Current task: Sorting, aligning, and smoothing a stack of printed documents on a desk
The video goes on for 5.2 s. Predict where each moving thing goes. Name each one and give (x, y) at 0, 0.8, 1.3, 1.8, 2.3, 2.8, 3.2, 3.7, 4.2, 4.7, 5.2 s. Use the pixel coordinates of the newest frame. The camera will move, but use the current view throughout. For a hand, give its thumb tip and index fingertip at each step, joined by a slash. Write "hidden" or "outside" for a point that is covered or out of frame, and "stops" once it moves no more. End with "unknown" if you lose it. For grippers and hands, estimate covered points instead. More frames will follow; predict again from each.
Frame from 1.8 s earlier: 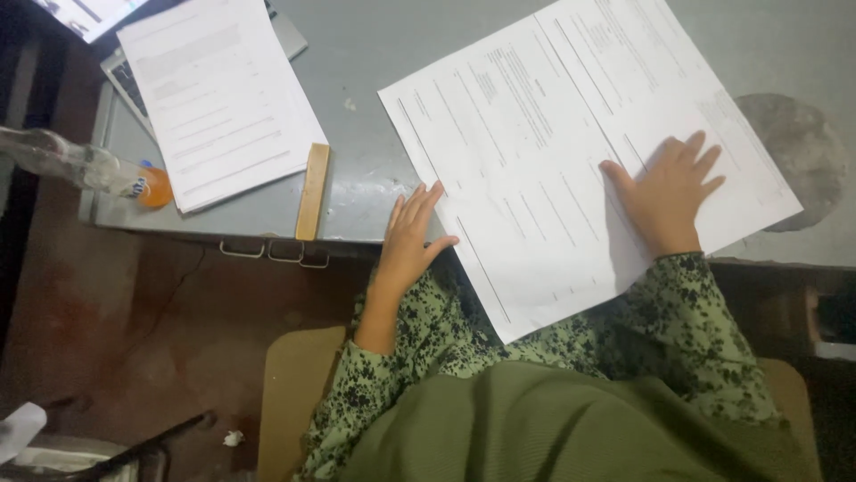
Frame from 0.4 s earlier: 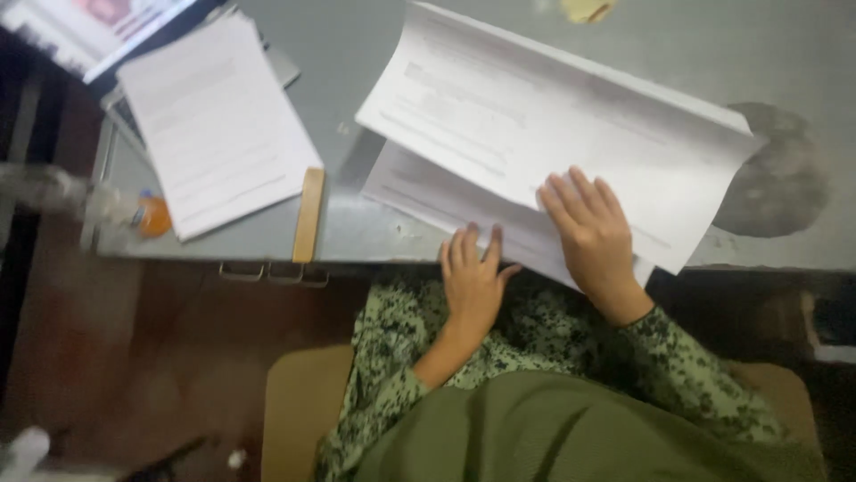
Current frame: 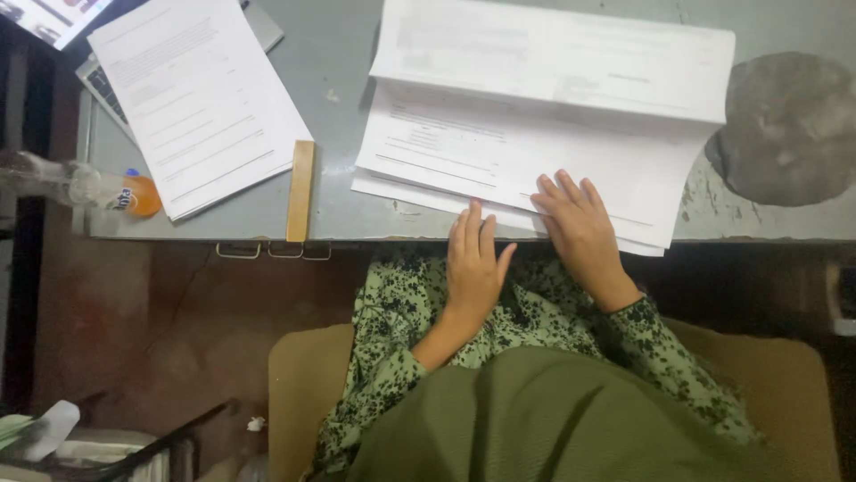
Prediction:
large white printed sheet: (542, 120) (537, 120) (513, 114) (507, 117) (506, 120) (508, 119) (509, 121) (515, 158) (542, 139) stops
left hand: (522, 244)/(494, 215) (510, 246)/(497, 220) (512, 246)/(497, 221) (510, 248)/(494, 223) (510, 247)/(495, 224) (510, 247)/(495, 224) (504, 248)/(494, 231) (479, 253)/(489, 254) (449, 189)/(442, 182) (441, 148)/(434, 142) (444, 156)/(430, 148)
right hand: (542, 213)/(531, 196) (549, 215)/(554, 218) (533, 209)/(539, 210) (541, 213)/(526, 207) (539, 216)/(528, 211) (538, 219)/(526, 213) (527, 229)/(525, 215) (515, 256)/(512, 253) (489, 295)/(488, 255) (493, 238)/(500, 178) (490, 239)/(499, 179)

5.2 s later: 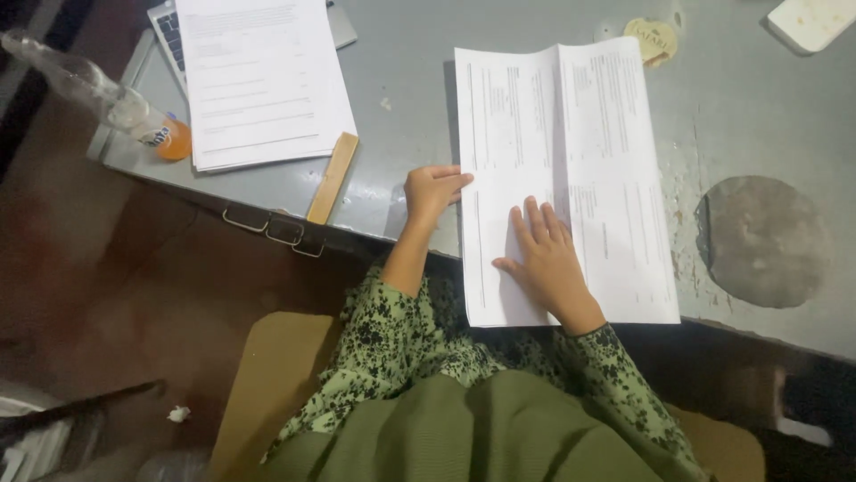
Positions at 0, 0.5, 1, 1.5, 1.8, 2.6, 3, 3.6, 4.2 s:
large white printed sheet: (564, 185) (562, 181) (560, 187) (536, 129) (538, 132) (532, 129) stops
left hand: (471, 177)/(459, 168) (470, 175)/(457, 168) (468, 174)/(458, 167) (451, 135)/(440, 130) stops
right hand: (494, 262)/(514, 210) (489, 262)/(513, 211) (480, 265)/(503, 215) (493, 273)/(481, 256) (489, 276)/(486, 249) (484, 260)/(474, 257) (474, 269)/(468, 264) (472, 274)/(465, 267) (472, 276)/(463, 269)

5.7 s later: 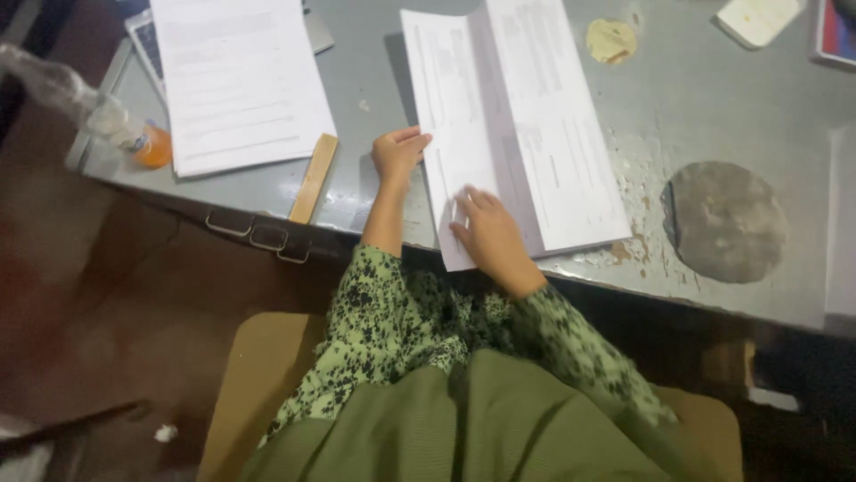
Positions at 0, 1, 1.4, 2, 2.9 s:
left hand: (430, 136)/(420, 127) (433, 138)/(417, 128) (432, 139)/(417, 129) (431, 137)/(416, 130) (424, 114)/(415, 109)
right hand: (450, 226)/(454, 197) (487, 150)/(509, 121) (512, 154)/(525, 121) (531, 131)/(549, 100) (569, 151)/(562, 132)

